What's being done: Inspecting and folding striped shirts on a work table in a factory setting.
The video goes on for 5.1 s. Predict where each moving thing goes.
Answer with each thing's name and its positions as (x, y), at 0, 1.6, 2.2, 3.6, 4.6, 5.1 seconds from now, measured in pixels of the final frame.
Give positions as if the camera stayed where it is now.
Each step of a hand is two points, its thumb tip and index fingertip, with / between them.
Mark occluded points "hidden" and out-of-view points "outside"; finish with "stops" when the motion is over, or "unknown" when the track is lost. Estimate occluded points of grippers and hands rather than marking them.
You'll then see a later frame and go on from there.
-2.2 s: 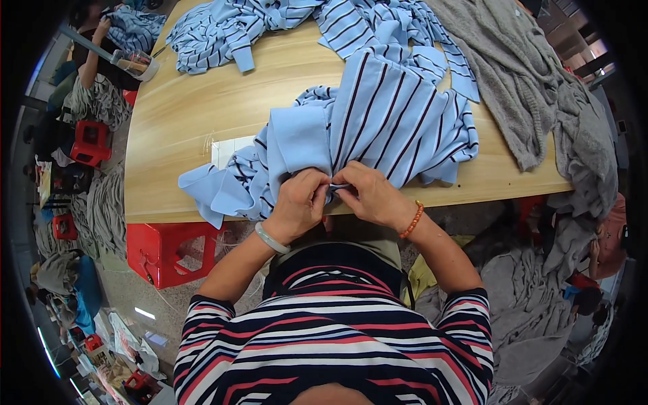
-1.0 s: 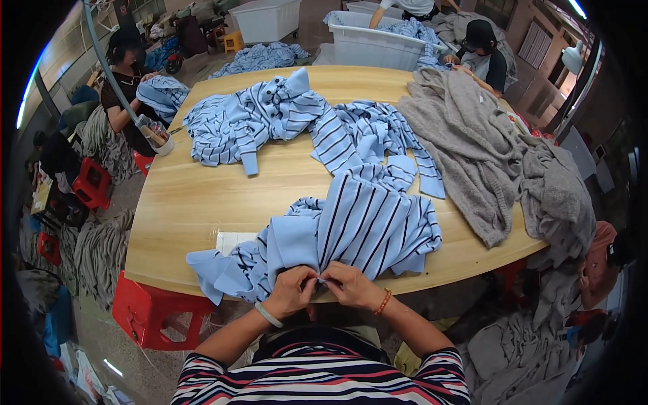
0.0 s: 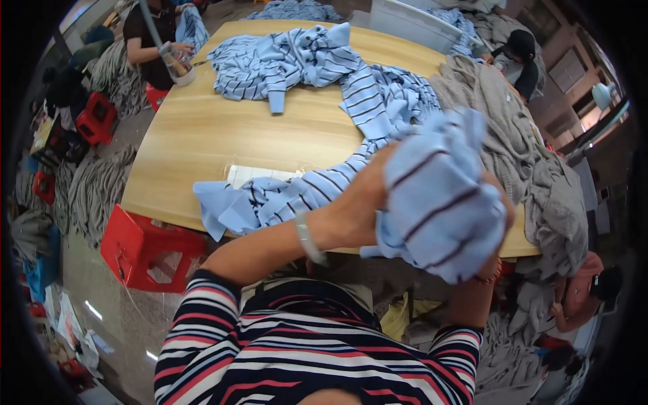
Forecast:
light blue striped shirt: (294, 197) (310, 199) (325, 174) (319, 181) (319, 183) (327, 183)
left hand: (416, 235)/(431, 157) (288, 232)/(285, 216) (230, 164)/(233, 149) (276, 217)/(279, 209) (301, 214)/(302, 206) (298, 198)/(304, 195)
right hand: (456, 203)/(459, 171) (372, 148)/(362, 115) (433, 168)/(428, 144) (351, 187)/(335, 174) (315, 208)/(316, 203) (318, 211)/(314, 203)

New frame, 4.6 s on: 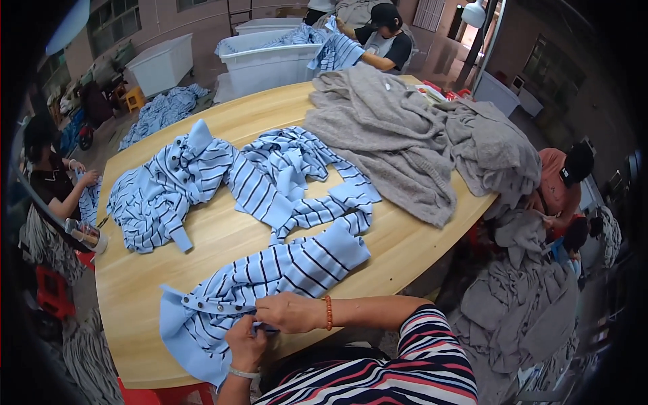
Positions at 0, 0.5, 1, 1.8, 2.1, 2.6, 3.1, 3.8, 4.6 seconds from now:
light blue striped shirt: (261, 289) (271, 285) (267, 287) (266, 293) (259, 299) (259, 300) (257, 302) (251, 307) (252, 299)
left hand: (263, 327)/(259, 320) (251, 318)/(253, 312) (256, 319)/(257, 320) (268, 327)/(268, 328) (270, 324)/(267, 328) (266, 331)/(266, 330) (267, 350)/(266, 344) (274, 323)/(274, 322) (283, 329)/(271, 328)
right hand: (269, 323)/(266, 318) (272, 326)/(264, 322) (272, 324)/(269, 321) (293, 318)/(277, 315) (286, 312)/(274, 311) (282, 317)/(285, 313) (277, 343)/(267, 339) (288, 331)/(280, 328) (284, 324)/(275, 317)

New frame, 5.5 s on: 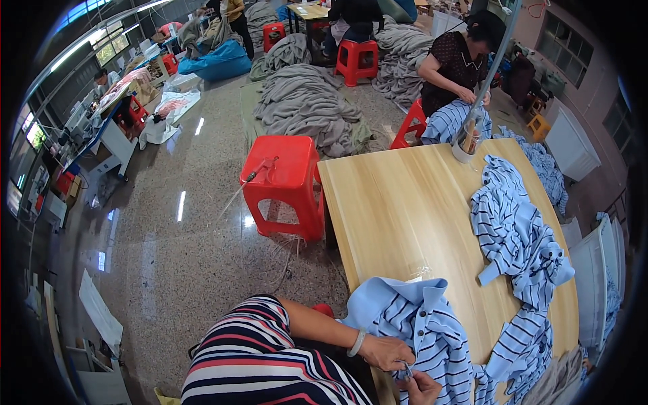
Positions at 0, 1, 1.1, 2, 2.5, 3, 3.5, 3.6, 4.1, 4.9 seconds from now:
light blue striped shirt: (425, 334) (431, 342) (430, 343) (423, 347) (429, 355) stops
left hand: (401, 369)/(396, 362) (397, 374)/(391, 364) (397, 373)/(391, 364) (395, 373)/(393, 368) (380, 362)/(381, 360) (365, 363)/(375, 360) (372, 364)/(384, 360) (383, 359)/(390, 358) (395, 359)/(397, 359) (394, 358)/(393, 359)
right hand: (408, 378)/(407, 372) (404, 380)/(405, 375) (405, 381)/(406, 375) (401, 385)/(404, 382) (408, 374)/(417, 366) (377, 377)/(385, 373) (380, 379)/(387, 374) (380, 380)/(386, 374) (389, 374)/(396, 369) (395, 371)/(406, 362)

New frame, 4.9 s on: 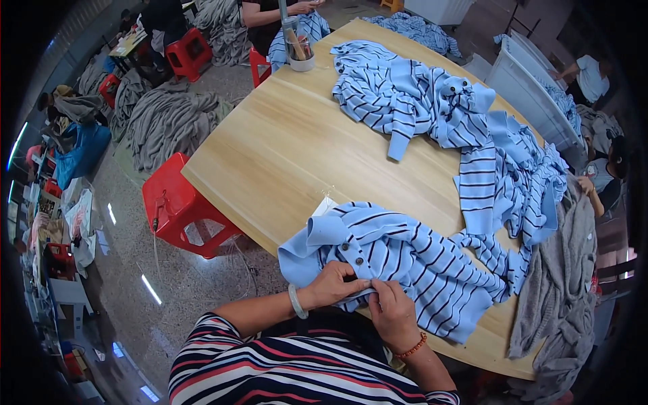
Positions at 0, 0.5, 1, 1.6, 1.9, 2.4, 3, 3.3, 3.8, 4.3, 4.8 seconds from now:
light blue striped shirt: (395, 261) (391, 262) (387, 259) (390, 260) (391, 260) (390, 260) (393, 255) (393, 249) (384, 256) (394, 253) (370, 231)
left hand: (367, 283)/(367, 283) (357, 295)/(352, 291) (352, 289)/(360, 284) (352, 289)/(350, 285) (353, 285)/(348, 283) (337, 264)/(360, 254) (351, 271)/(362, 262) (355, 270)/(362, 263) (373, 229)/(378, 227) (394, 232)/(400, 229) (401, 243)/(406, 239)
right hand: (374, 295)/(375, 281) (375, 299)/(374, 287) (378, 291)/(372, 283) (377, 294)/(371, 288) (371, 292)/(370, 288) (363, 294)/(368, 290) (366, 282)/(373, 269) (370, 277)/(372, 265) (389, 235)/(390, 231) (356, 86)/(357, 86) (323, 43)/(324, 39)

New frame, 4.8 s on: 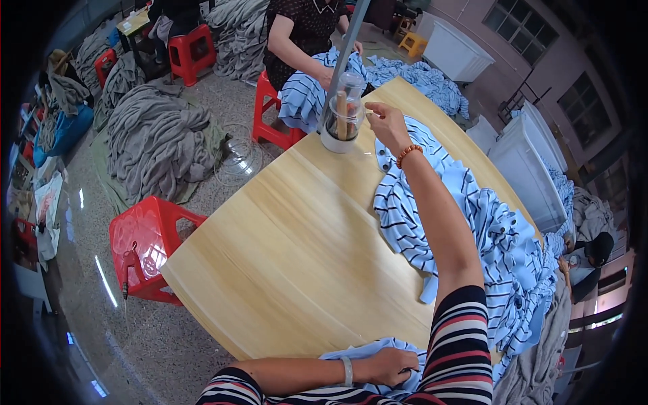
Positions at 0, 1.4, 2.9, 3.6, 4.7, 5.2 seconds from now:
light blue striped shirt: (380, 356) (376, 354) (403, 388) (419, 393) stops
red-handled thread snips: hidden (349, 118) (430, 362) (427, 401) (422, 404) (422, 404)
left hand: (409, 373)/(414, 368) (409, 375)/(413, 372) (397, 374)/(402, 370) (400, 399)/(407, 397) stops
right hand: (368, 114)/(368, 105) (351, 108)/(351, 109) (443, 368)/(443, 364) outside/(440, 394) outside/(436, 399) outside/(436, 399)

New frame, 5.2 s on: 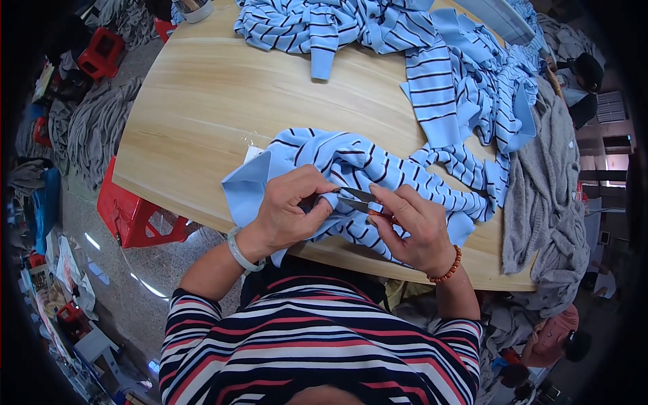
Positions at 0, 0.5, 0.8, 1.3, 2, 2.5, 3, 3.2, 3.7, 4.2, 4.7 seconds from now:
light blue striped shirt: (349, 182) (348, 184) (349, 185) (353, 187) (355, 185) (357, 185) (357, 185) (356, 185) (356, 185) (358, 186) (362, 188)
red-handled thread snips: (362, 201) (361, 201) (362, 197) (361, 201) (355, 195) (349, 192) (349, 191) (349, 191) (348, 192) (348, 191) (341, 192)
left hand: (328, 200)/(334, 189) (326, 199)/(333, 190) (331, 203)/(333, 197) (329, 202)/(333, 196) (330, 186)/(334, 189) (327, 191)/(327, 175) (328, 197)/(318, 181) (327, 195)/(317, 182) (323, 191)/(319, 186) (317, 191)/(314, 188) (313, 192)/(310, 188)
right hand: (379, 214)/(375, 186) (378, 216)/(374, 188) (378, 211)/(372, 183) (375, 214)/(371, 185) (364, 208)/(360, 181) (361, 206)/(359, 179) (358, 205)/(359, 179) (357, 205)/(358, 180) (355, 206)/(358, 180) (357, 207)/(361, 181) (351, 210)/(355, 183)

